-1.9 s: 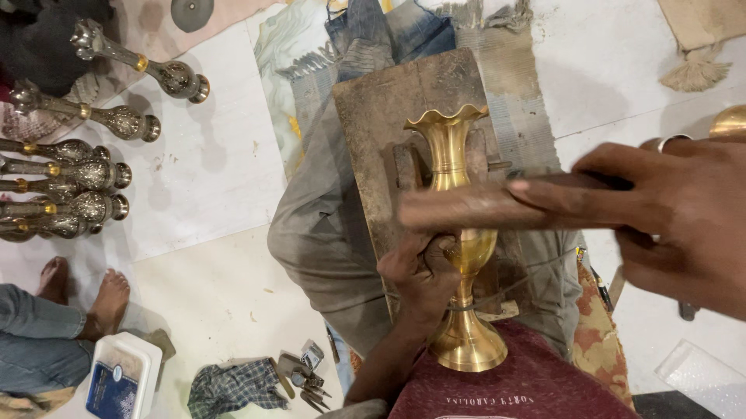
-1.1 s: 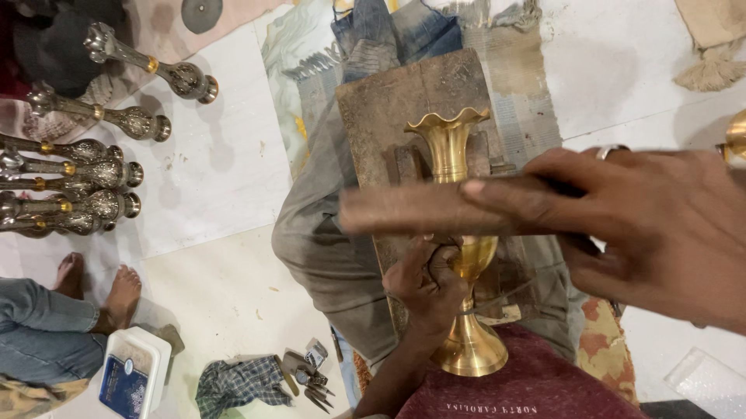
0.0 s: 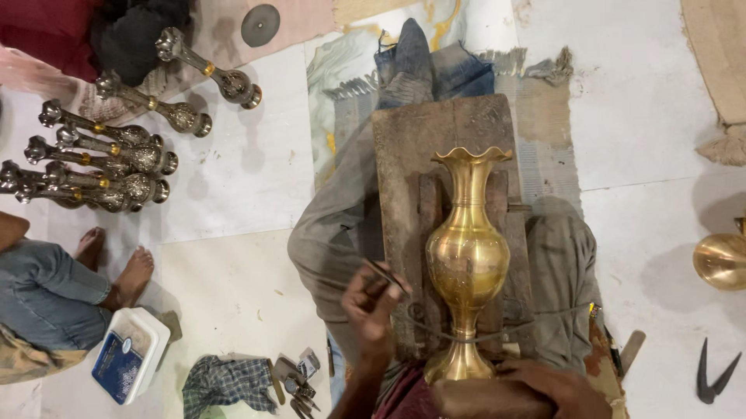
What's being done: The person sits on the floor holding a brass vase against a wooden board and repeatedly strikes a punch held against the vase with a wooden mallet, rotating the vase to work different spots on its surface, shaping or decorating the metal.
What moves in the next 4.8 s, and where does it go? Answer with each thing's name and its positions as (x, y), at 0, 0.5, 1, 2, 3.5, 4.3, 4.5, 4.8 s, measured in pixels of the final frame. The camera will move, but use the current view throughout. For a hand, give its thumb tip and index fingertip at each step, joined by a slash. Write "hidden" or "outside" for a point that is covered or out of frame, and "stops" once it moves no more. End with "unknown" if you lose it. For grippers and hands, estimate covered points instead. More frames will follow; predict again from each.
wooden mallet stick: (495, 400) (500, 375) (485, 386) (543, 273) (525, 249) (556, 258) (550, 238) (520, 226)
small metal punch: (386, 277) (429, 301) (416, 284) (485, 237) (445, 271) (485, 251) (475, 250) (454, 257)
brass vase with fluted rim: (467, 264) (463, 252) (465, 249) (464, 265) stops
left hand: (400, 286)/(395, 272) (440, 313)/(433, 293) (426, 295)/(421, 279) (440, 263)/(484, 227) (450, 288)/(448, 249) (448, 276)/(487, 240) (456, 280)/(470, 239) (464, 276)/(462, 244)
right hand: (520, 397)/(506, 368) (482, 355)/(479, 343) (493, 373)/(483, 346) (555, 323)/(572, 276) (609, 280)/(557, 215) (597, 309)/(606, 255) (603, 292)/(591, 225) (589, 272)/(547, 202)

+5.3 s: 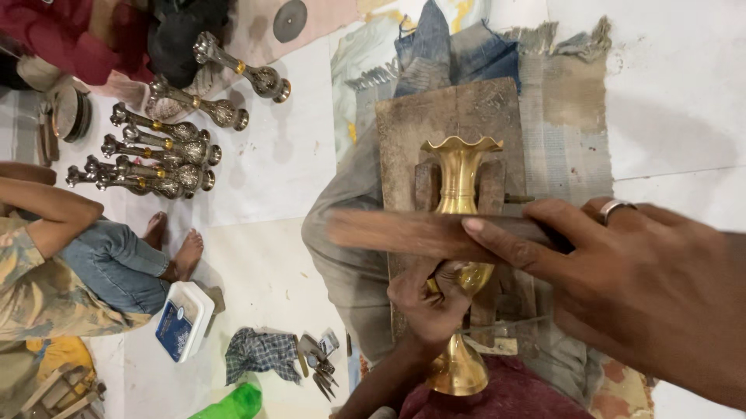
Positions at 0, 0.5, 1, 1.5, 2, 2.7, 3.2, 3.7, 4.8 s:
wooden mallet stick: (449, 236) (530, 224) (546, 237) (517, 221) (476, 220) (562, 255) (572, 318) (587, 286) (526, 213)
small metal punch: (441, 270) (476, 241) (479, 245) (453, 253) (452, 256) (492, 250) (512, 275) (494, 252) (461, 252)
left hand: (453, 270)/(447, 249) (450, 268)/(479, 226) (455, 272)/(482, 232) (454, 269)/(452, 235) (469, 274)/(461, 246) (471, 279)/(496, 238) (476, 280)/(517, 261) (458, 269)/(500, 237) (467, 277)/(462, 236)
right hand: (564, 288)/(488, 234) (577, 286)/(563, 217) (615, 294)/(593, 219) (592, 278)/(554, 209) (570, 269)/(516, 214) (599, 309)/(609, 244) (568, 364)/(603, 325) (595, 341)/(621, 288) (608, 276)/(543, 203)

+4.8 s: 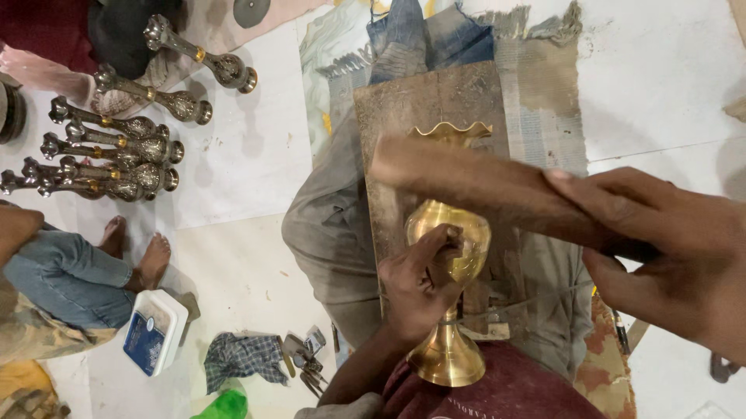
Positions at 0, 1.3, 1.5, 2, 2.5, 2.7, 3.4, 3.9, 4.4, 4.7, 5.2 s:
wooden mallet stick: (511, 198) (569, 227) (539, 232) (513, 230) (502, 215) (547, 214) (547, 257) (532, 207) (471, 234) (489, 220) (567, 250)
small metal punch: (448, 241) (479, 245) (471, 245) (434, 255) (457, 246) (477, 245) (464, 253) (465, 242) (439, 267) (459, 250) (471, 249)
left hand: (454, 266)/(448, 224) (459, 266)/(476, 234) (451, 277)/(471, 233) (461, 274)/(432, 236) (449, 263)/(461, 242) (445, 274)/(472, 239) (447, 267)/(479, 231) (457, 275)/(462, 229) (441, 268)/(440, 242) (449, 265)/(458, 234) (456, 267)/(475, 237)
right hand: (591, 255)/(528, 188) (617, 293)/(619, 224) (606, 294)/(587, 223) (590, 287)/(555, 209) (576, 278)/(538, 208) (587, 287)/(574, 212) (593, 298)/(608, 236) (581, 275)/(554, 204) (582, 265)/(501, 207) (587, 270)/(535, 211) (610, 287)/(607, 219)

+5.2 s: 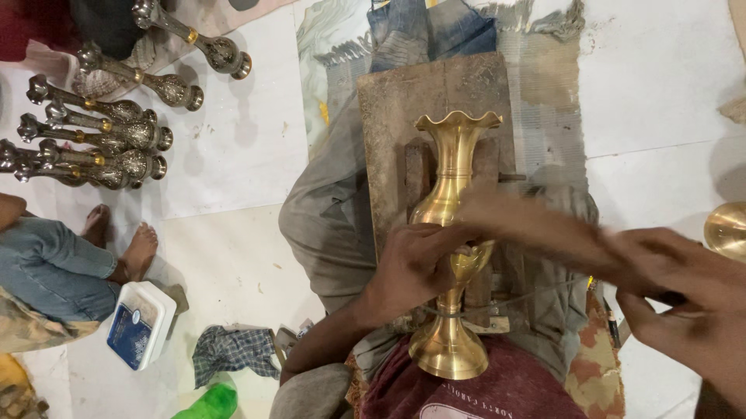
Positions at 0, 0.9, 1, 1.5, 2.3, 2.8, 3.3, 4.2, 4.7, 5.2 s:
wooden mallet stick: (565, 244) (481, 239) (470, 207) (568, 218) (485, 222) (579, 216) (535, 279) (567, 274) (592, 293) (574, 315)
small metal punch: (471, 242) (429, 277) (446, 244) (484, 245) (446, 254) (448, 221) (501, 211) (499, 229) (505, 235) (517, 259)
left hand: (455, 261)/(475, 230) (443, 260)/(448, 236) (444, 258)/(448, 235) (463, 265)/(484, 230) (451, 267)/(455, 241) (450, 229)/(449, 213) (459, 225)/(511, 196) (459, 229)/(507, 217) (470, 227)/(522, 225) (496, 245)/(515, 256)
right hand: (606, 282)/(605, 214) (583, 273)/(515, 215) (576, 265)/(515, 208) (599, 279)/(610, 207) (597, 267)/(529, 202) (545, 271)/(569, 220) (525, 333)/(551, 291) (552, 320)/(583, 277) (550, 334)/(586, 310) (527, 343)/(571, 318)

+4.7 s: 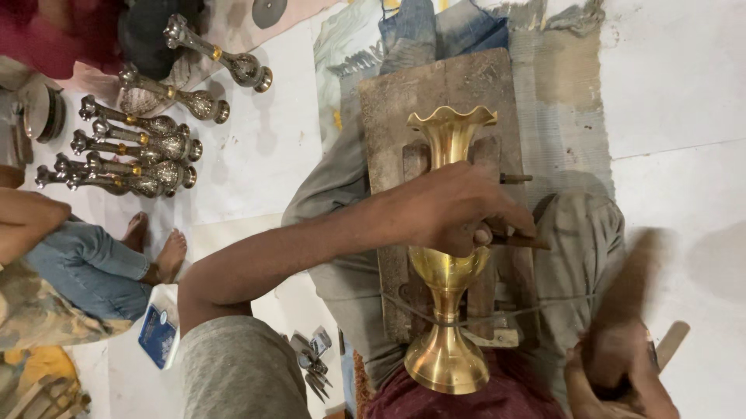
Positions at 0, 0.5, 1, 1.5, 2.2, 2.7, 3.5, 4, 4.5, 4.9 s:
wooden mallet stick: (624, 308) (607, 333) (585, 312) (624, 303) (672, 388) outside (591, 370) (655, 367) (583, 307) (656, 317)
small metal punch: (519, 242) (532, 268) (537, 252) (539, 241) (540, 276) (529, 302) (521, 313) (557, 252) (525, 252) (521, 254)
left hand: (481, 233)/(537, 231) (509, 253)/(530, 264) (500, 236)/(548, 250) (486, 230)/(552, 232) (513, 259)/(546, 271) (515, 279)/(533, 295) (504, 285)/(506, 300) (498, 249)/(564, 241) (475, 248)/(546, 241) (469, 240)/(536, 245)
right hand: (576, 353)/(616, 327) (553, 363)/(603, 337) (554, 357)/(598, 329) (600, 351)/(639, 305) (578, 364)/(612, 354) (583, 373)/(612, 373) (595, 349)/(597, 353) (566, 361)/(589, 366) (543, 341)/(556, 331) (572, 335)/(590, 331)

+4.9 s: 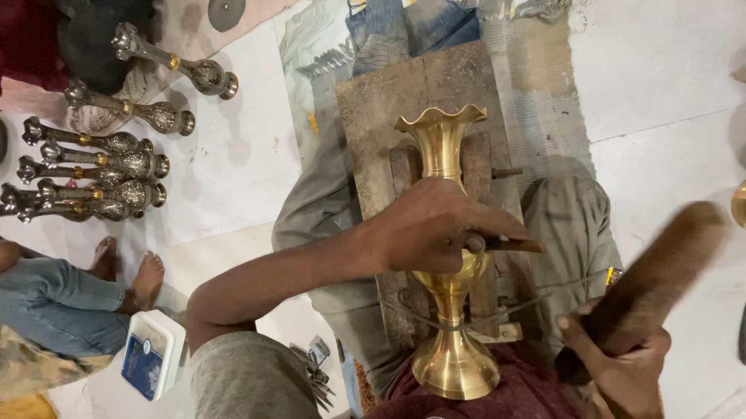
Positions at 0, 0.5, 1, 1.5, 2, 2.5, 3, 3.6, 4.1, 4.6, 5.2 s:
wooden mallet stick: (643, 291) (588, 309) (564, 348) (581, 319) (693, 316) (591, 218) (568, 261) (646, 240) (655, 335) (617, 318) (700, 297)
small metal punch: (514, 246) (517, 260) (509, 300) (513, 283) (500, 249) (457, 241) (491, 229) (510, 233) (518, 259) (525, 255) (518, 243)
left hand: (461, 236)/(528, 236) (474, 252)/(523, 251) (511, 286)/(525, 289) (482, 267)/(530, 278) (462, 272)/(498, 231) (454, 272)/(462, 228) (468, 257)/(489, 213) (463, 249)/(512, 222) (490, 247)/(539, 259) (477, 253)/(538, 251) (490, 258)/(530, 232)
right hand: (566, 318)/(583, 311) (579, 330)/(610, 300) (547, 337)/(565, 325) (555, 318)/(568, 314) (621, 309)/(625, 308) (689, 263)/(674, 240) (532, 309)/(543, 293) (615, 297)/(622, 278) (570, 329)/(590, 317) (563, 343)/(583, 337) (617, 305)/(632, 297)

